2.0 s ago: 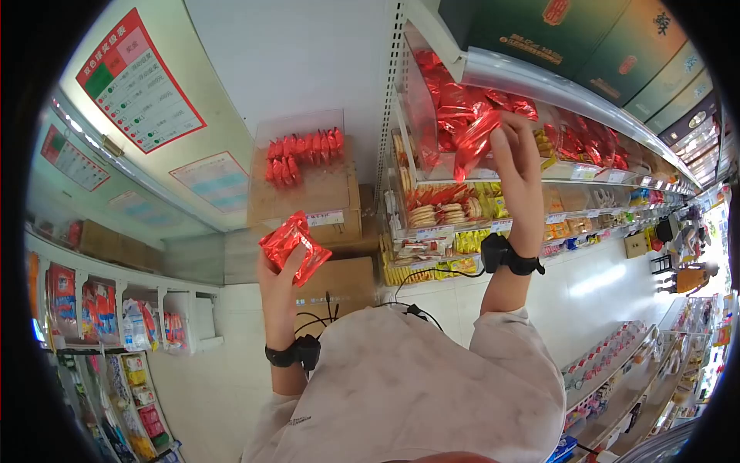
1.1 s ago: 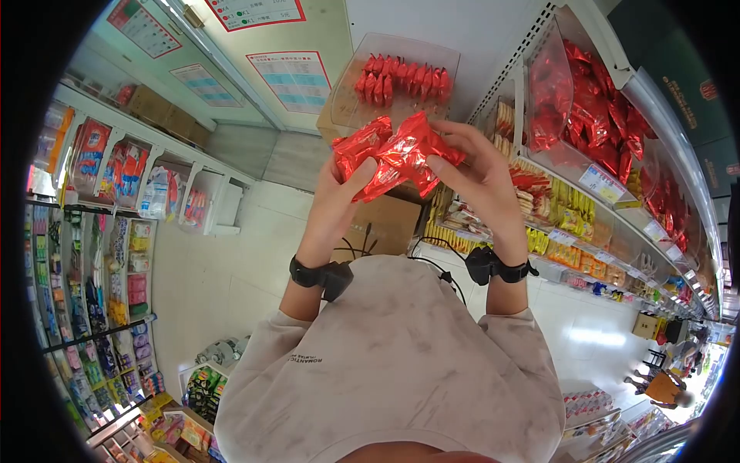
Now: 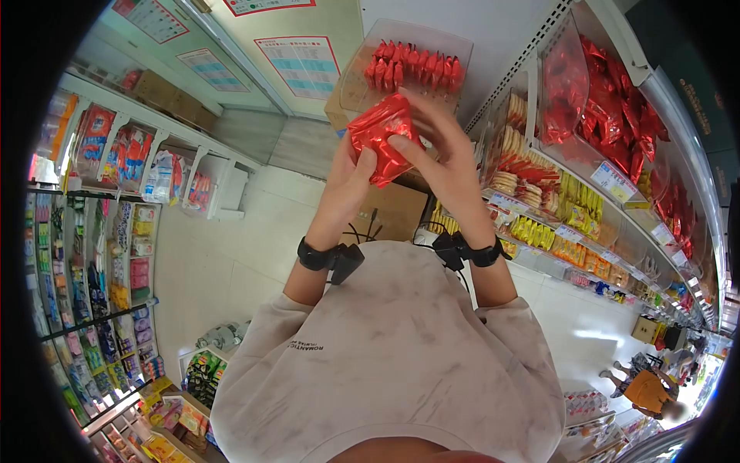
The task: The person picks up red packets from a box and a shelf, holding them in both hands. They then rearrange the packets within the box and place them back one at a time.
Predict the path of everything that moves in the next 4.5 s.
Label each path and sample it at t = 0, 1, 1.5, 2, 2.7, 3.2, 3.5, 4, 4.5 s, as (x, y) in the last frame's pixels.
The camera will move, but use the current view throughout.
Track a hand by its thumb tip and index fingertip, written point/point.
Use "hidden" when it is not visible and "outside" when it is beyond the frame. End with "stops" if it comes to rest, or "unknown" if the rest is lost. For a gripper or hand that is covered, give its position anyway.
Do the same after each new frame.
red foil snack packets: (377, 134) (385, 76) (398, 76) (399, 76) (397, 73) (401, 75) (408, 79) (415, 79) (419, 77)
red foil snack packet: (385, 139) (398, 81) (409, 84) (410, 85) (415, 76) (418, 78) (420, 85) (431, 83) (430, 82)
left hand: (364, 139)/(376, 123) (400, 75)/(401, 70) (414, 79)/(414, 77) (417, 76)/(413, 76) (398, 93)/(398, 78) (400, 95)/(405, 71) (403, 97)/(402, 77) (408, 106)/(415, 87) (411, 113)/(419, 80)
right hand: (393, 143)/(408, 93) (383, 93)/(414, 72) (394, 95)/(433, 70) (394, 99)/(434, 74) (405, 88)/(445, 79) (403, 80)/(440, 81) (413, 95)/(439, 82) (413, 103)/(427, 92) (413, 99)/(432, 90)

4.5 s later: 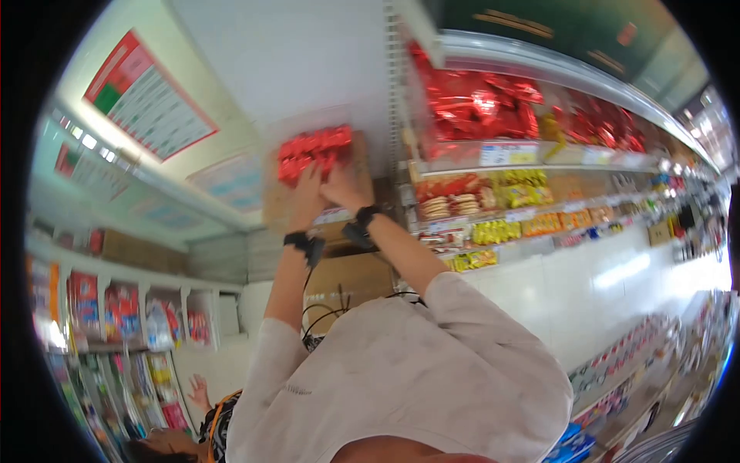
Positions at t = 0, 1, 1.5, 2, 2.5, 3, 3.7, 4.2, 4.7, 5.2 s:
red foil snack packet: hidden hidden (459, 87) (318, 238) (281, 233) (286, 229) (306, 244) (306, 246) (309, 247) (299, 252)
red foil snack packet: hidden (523, 90) (523, 90) (523, 90) (521, 91) (477, 111) (312, 248) (312, 251) (314, 250) (303, 256)
left hand: (328, 194)/(319, 164) (329, 184)/(332, 171) (294, 205)/(296, 188) (298, 233)/(309, 203) (275, 219)/(277, 204) (260, 213)/(287, 196) (309, 247)/(306, 224) (310, 241)/(310, 223) (316, 240)/(315, 226) (306, 243)/(306, 227)
right hand: (321, 183)/(334, 166) (460, 106)/(471, 94) (448, 96)/(470, 82) (329, 253)/(335, 225) (475, 113)/(492, 92) (471, 141)/(493, 97) (402, 315)/(340, 307) (429, 404)/(348, 394) (313, 373)/(305, 355) (292, 389)/(295, 378)

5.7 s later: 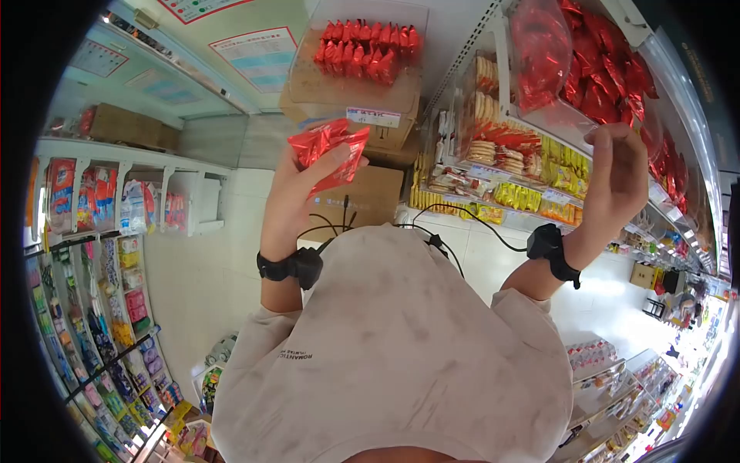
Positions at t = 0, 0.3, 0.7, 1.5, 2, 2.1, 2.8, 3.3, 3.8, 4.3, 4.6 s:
red foil snack packet: (328, 153) (330, 153) (338, 143) (370, 132) (431, 131) (432, 136) (430, 139) (427, 120) (428, 39) (401, 34) (396, 32)
red foil snack packet: (335, 159) (347, 158) (353, 151) (378, 141) (433, 136) (433, 141) (431, 144) (428, 123) (423, 39) (394, 35) (388, 32)
left hand: (345, 148)/(342, 124) (341, 149)/(336, 124) (350, 139)/(338, 113) (368, 116)/(374, 107) (354, 74)/(331, 52) (354, 78)/(331, 54) (376, 84)/(366, 55) (390, 79)/(390, 54) (390, 80)/(394, 69) (376, 75)/(376, 62) (377, 78)/(375, 65)
right hand: (593, 136)/(602, 132) (638, 138)/(637, 129) (625, 139)/(627, 125) (382, 145)/(372, 121) (428, 138)/(432, 119) (428, 144)/(431, 126) (429, 146)/(430, 131) (418, 126)/(434, 104) (423, 44)/(441, 25) (409, 37)/(413, 19) (410, 39)/(409, 18)

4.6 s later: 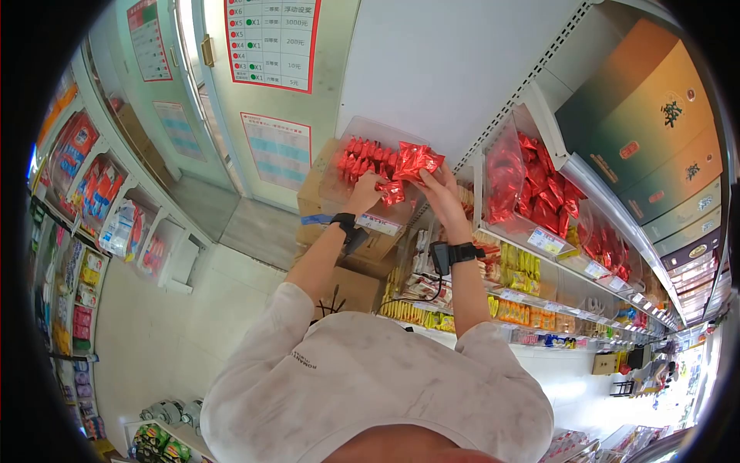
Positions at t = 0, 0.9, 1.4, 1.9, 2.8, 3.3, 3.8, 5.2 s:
red foil snack packet: (416, 162) (397, 156) (397, 182) hidden hidden hidden hidden hidden
red foil snack packet: (416, 162) (400, 156) (400, 185) hidden hidden hidden hidden hidden
right hand: (425, 169)/(425, 153) (403, 169)/(413, 135) (394, 189)/(404, 172) (389, 185)/(397, 176) (382, 199)/(392, 183) (387, 180)/(389, 164) (380, 174)/(378, 162) (376, 170)/(374, 167)

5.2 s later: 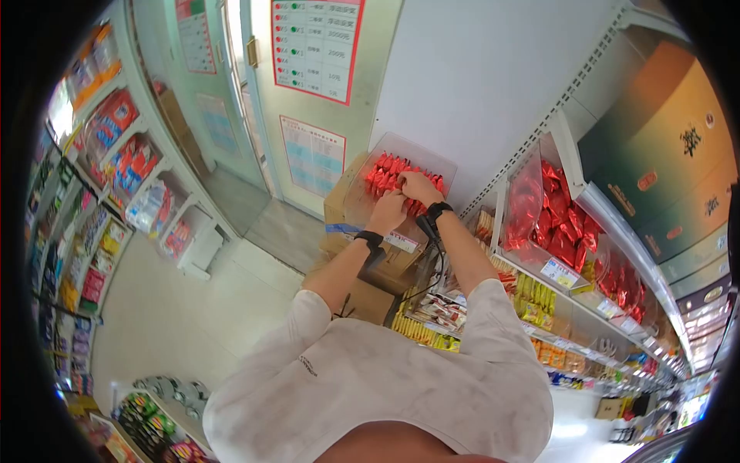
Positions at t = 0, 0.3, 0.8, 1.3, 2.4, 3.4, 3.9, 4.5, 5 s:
left hand: (402, 205)/(405, 200) (401, 206)/(402, 203) (403, 206)/(406, 194) (399, 200)/(397, 200) (228, 254)/(232, 250) (214, 231)/(218, 259) (270, 223)/(286, 250) (345, 274)/(346, 301) (394, 282)/(385, 310)
right hand: (403, 187)/(401, 183) (405, 180)/(405, 177) (412, 168)/(418, 168) (409, 208)/(411, 214) (386, 202)/(387, 206) (491, 276)/(488, 292) (574, 350)/(543, 354) (621, 350)/(593, 336) (586, 259)/(593, 252)

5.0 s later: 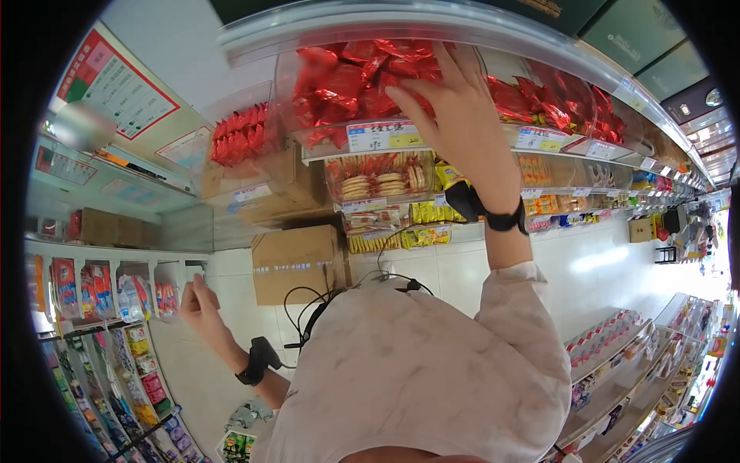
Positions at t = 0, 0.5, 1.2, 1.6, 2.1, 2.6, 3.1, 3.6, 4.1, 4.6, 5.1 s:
red foil snack packet: hidden (383, 94) (231, 245) (247, 241) (275, 240) (271, 236) (265, 241) (265, 239) (258, 233) (255, 221) (237, 237)
red foil snack packet: hidden hidden (423, 74) (362, 99) (335, 186) (275, 225) (271, 241) (268, 243) (261, 236) (258, 221) (239, 238)
red foil snack packet: hidden hidden hidden hidden hidden hidden hidden (405, 59) (396, 67) (252, 212) (242, 235)
left hand: (194, 277)/(206, 302) (228, 253)/(241, 266) (225, 239)/(229, 212) (215, 224)/(246, 207) (265, 224)/(284, 206) (248, 223)/(268, 203) (273, 231)/(275, 200) (282, 240)/(273, 205) (266, 221)/(260, 203) (219, 212)/(252, 189) (249, 228)/(241, 201)
right hand: (404, 93)/(418, 74) (373, 130)/(383, 92) (415, 82)/(435, 60) (394, 111)/(381, 89) (366, 175)/(369, 156) (305, 264)/(284, 253) (285, 264)/(268, 223) (396, 58)/(406, 33) (403, 78)/(402, 54) (277, 247)/(259, 226) (254, 259)/(231, 219)

